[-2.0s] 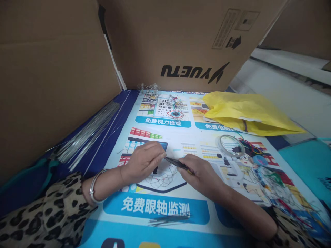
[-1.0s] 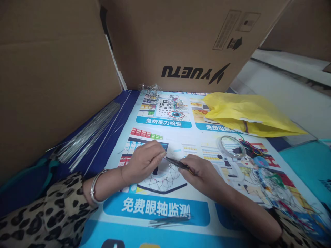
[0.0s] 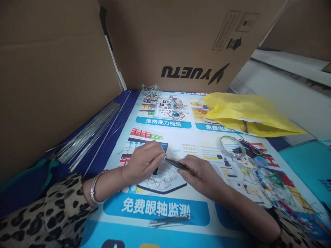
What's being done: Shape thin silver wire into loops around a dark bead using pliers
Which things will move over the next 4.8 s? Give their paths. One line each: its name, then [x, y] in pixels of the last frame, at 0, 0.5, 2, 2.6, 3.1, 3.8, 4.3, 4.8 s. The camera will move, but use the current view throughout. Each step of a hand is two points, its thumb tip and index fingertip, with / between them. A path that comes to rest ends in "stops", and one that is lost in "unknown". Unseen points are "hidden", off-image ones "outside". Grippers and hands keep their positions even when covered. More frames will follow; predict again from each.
yellow-handled pliers: [179, 165] [179, 166] [182, 163] [184, 161] [180, 162] stops
right hand: [180, 170]/[182, 175] [179, 170]/[178, 172] [181, 165]/[178, 164] [185, 164]/[183, 165] stops

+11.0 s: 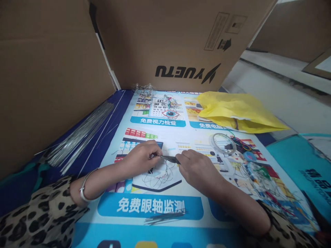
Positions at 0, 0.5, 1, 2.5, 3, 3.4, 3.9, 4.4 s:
yellow-handled pliers: [174, 160] [178, 151] [182, 149] hidden hidden hidden hidden hidden
looped silver wire ornament: [159, 172] [159, 168] [158, 167] [164, 168] [158, 162] [160, 162] [160, 163] [162, 160]
left hand: [156, 157]/[159, 159] [157, 155]/[159, 156] [158, 155]/[160, 155] [155, 158]/[157, 151] [155, 146]/[155, 141] [158, 147]/[158, 135] [161, 148]/[158, 138] [159, 138]/[158, 144]
right hand: [181, 162]/[178, 163] [181, 156]/[180, 152] [182, 151]/[181, 147] [166, 150]/[163, 147] [163, 150]/[163, 149] [161, 149]/[158, 146] [160, 149]/[158, 150] [164, 145]/[162, 146]

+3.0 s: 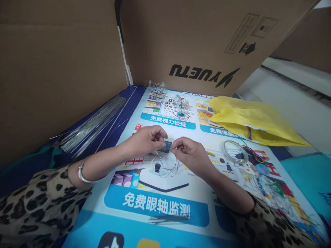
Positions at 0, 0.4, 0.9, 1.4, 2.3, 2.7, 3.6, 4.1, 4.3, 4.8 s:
left hand: [166, 145]/[166, 140] [169, 147]/[170, 135] [174, 148]/[171, 137] [171, 137]/[168, 143] [169, 142]/[165, 146] [167, 147]/[164, 147] [154, 147]/[155, 151] [152, 145]/[155, 148] [155, 145]/[156, 148] [167, 149]/[164, 151]
right hand: [173, 150]/[173, 149] [171, 149]/[168, 146] [169, 149]/[167, 149] [175, 145]/[173, 146] [173, 148]/[171, 149] [171, 149]/[168, 150] [169, 149]/[164, 143] [177, 149]/[173, 142] [177, 149]/[174, 145] [175, 149]/[172, 150]

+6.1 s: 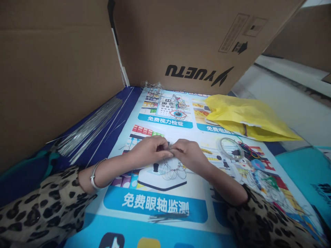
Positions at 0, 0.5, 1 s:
left hand: [171, 155]/[166, 153] [164, 155]/[160, 152] [161, 152]/[159, 152]

